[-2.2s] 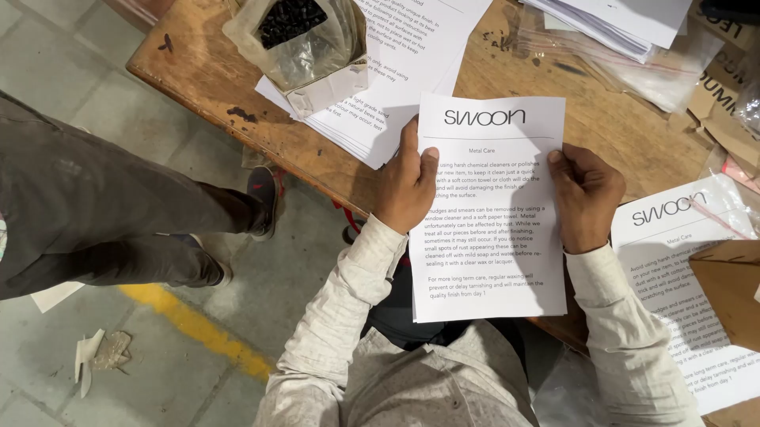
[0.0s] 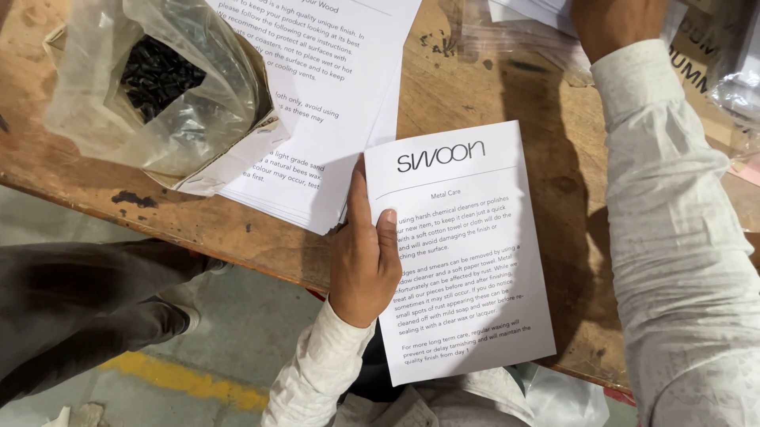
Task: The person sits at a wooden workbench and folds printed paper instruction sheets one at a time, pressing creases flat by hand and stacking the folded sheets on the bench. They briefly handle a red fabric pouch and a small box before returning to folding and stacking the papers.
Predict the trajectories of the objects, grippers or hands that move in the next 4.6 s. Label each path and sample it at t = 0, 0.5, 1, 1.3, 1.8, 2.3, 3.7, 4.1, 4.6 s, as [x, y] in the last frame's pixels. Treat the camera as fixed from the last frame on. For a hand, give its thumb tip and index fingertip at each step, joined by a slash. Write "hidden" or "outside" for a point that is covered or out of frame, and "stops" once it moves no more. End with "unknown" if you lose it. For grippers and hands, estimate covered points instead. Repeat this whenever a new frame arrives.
bundle of white Swoon instruction sheets: [458, 251] [458, 252] [464, 283] [473, 293] [471, 276] [473, 264] [470, 260] stops
small blue and red box: hidden hidden [621, 79] [621, 79] [621, 79] outside hidden hidden hidden
left hand: [392, 212]/[360, 164] [390, 212]/[359, 160] [390, 221]/[353, 173] [385, 225]/[354, 170] [420, 235]/[409, 215] [405, 225]/[398, 204] [419, 236]/[404, 202] [413, 217]/[396, 191] [409, 220]/[385, 179]

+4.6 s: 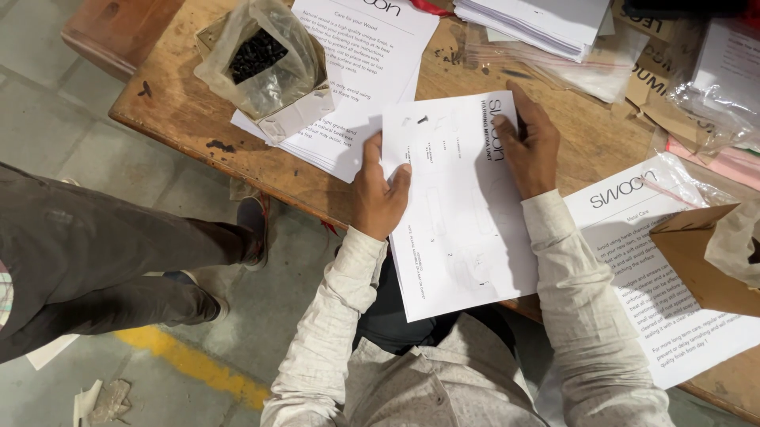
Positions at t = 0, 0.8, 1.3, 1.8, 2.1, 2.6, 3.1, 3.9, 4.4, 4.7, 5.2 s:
bundle of white Swoon instruction sheets: [461, 204] [477, 144] [496, 182] [503, 181] [515, 168] [543, 139] [466, 187] [468, 185] [471, 196] stops
left hand: [408, 166]/[390, 133] [388, 172]/[359, 140] [389, 170]/[389, 157] [400, 169]/[376, 155] [401, 152]/[395, 143] [417, 156]/[406, 152] [378, 174]/[370, 162] [379, 176]/[357, 130] [388, 149]/[383, 135] [387, 153]/[385, 134] [384, 152]/[382, 141]
right hand: [495, 119]/[511, 84] [527, 204]/[534, 193] [560, 194]/[567, 182] [579, 178]/[595, 167] [598, 166]/[620, 161] [585, 168]/[617, 142] [541, 191]/[562, 156] [545, 182]/[564, 156] [548, 191]/[562, 168] [544, 194]/[557, 173] [532, 200]/[570, 165]

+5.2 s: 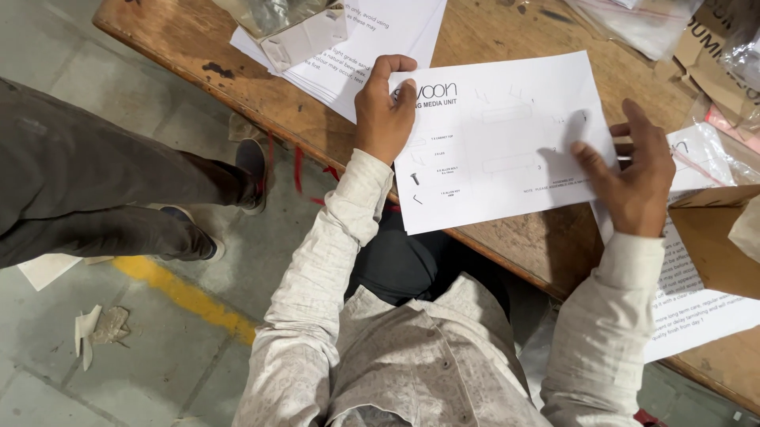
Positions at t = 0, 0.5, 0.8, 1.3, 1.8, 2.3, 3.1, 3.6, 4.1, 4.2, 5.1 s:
bundle of white Swoon instruction sheets: [501, 140] [499, 138] [551, 141] [592, 103] [612, 61] [532, 88] [537, 100] [464, 106] [457, 108] [459, 111] [472, 110]
left hand: [412, 83]/[411, 69] [417, 88]/[414, 65] [455, 95]/[457, 62] [454, 110]/[433, 68] [454, 107]/[451, 90] [431, 101]/[438, 79] [435, 109]/[439, 96] [418, 96]/[438, 91] [419, 95]/[438, 104] [419, 95]/[438, 103] [440, 101]/[407, 35]
right hand: [575, 147]/[625, 108] [559, 165]/[608, 129] [599, 146]/[663, 97] [626, 122]/[632, 106] [632, 117]/[643, 97] [681, 111]/[658, 97] [606, 118]/[618, 96] [491, 167]/[456, 137] [476, 170]/[441, 142] [472, 177]/[440, 144] [483, 105]/[490, 62]

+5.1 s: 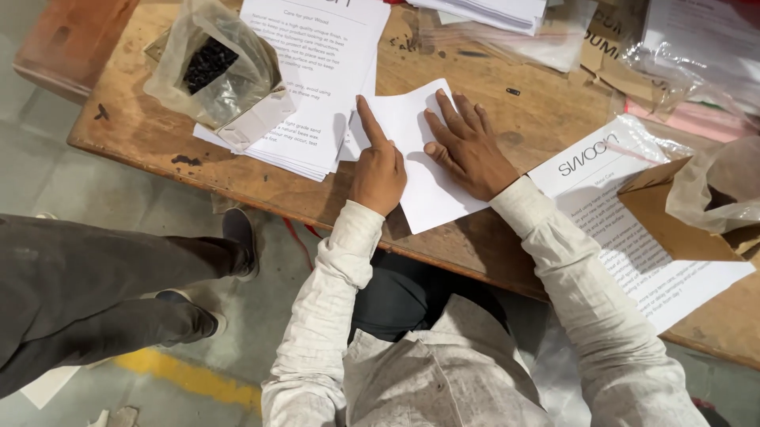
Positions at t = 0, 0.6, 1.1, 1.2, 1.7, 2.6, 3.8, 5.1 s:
bundle of white Swoon instruction sheets: [422, 154] [433, 169] [425, 169] [428, 167] [420, 169] [466, 139] [434, 140] [422, 147]
left hand: [393, 151]/[352, 102] [394, 170]/[413, 138] [393, 170]/[411, 135] [390, 173]/[409, 137] [385, 173]/[403, 135] [440, 180]/[449, 117] [454, 230]/[438, 195] [436, 219]/[433, 202]
right hand: [429, 150]/[429, 112] [440, 130]/[450, 92] [441, 139]/[459, 122] [448, 150]/[463, 139] [489, 247]/[495, 212] [484, 164]/[470, 163] [483, 167]/[479, 129] [457, 191]/[438, 163]

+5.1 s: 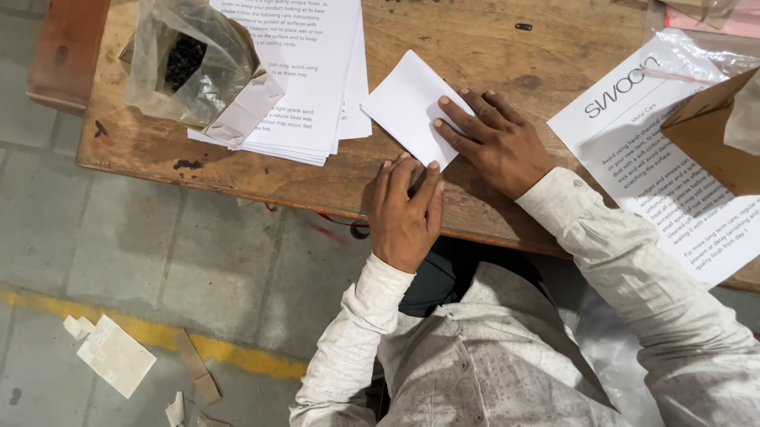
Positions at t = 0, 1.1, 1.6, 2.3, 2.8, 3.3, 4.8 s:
right hand: [464, 150]/[437, 123] [459, 148]/[456, 118] [441, 145]/[442, 114] [510, 159]/[510, 126] [500, 163]/[494, 128] [506, 168]/[501, 123] [447, 137]/[477, 115]

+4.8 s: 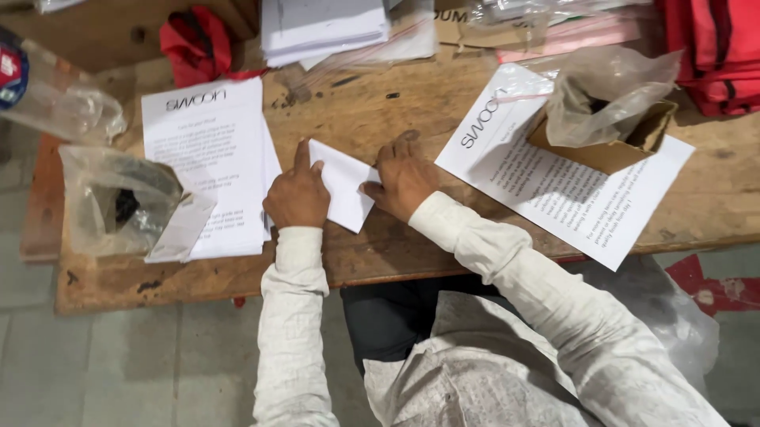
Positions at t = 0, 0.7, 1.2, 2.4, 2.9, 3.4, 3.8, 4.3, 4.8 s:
bundle of white Swoon instruction sheets: [342, 184] [355, 181] [356, 190] [361, 161] [371, 170] [365, 189] [377, 246] [344, 168] [414, 46]
red fabric HARDWARE pouch: hidden hidden hidden hidden hidden outside [330, 175] [298, 183] [318, 182]
left hand: [320, 164]/[306, 139] [305, 177]/[316, 171] [330, 170]/[340, 164] [312, 175]/[317, 168] [321, 182]/[325, 173] [319, 188]/[323, 184] [333, 244]/[347, 229] [333, 188]/[343, 180] [364, 191]/[363, 178]
right hand: [367, 190]/[385, 167] [367, 147]/[367, 145] [375, 177]/[368, 167] [413, 15]/[417, 17] unknown

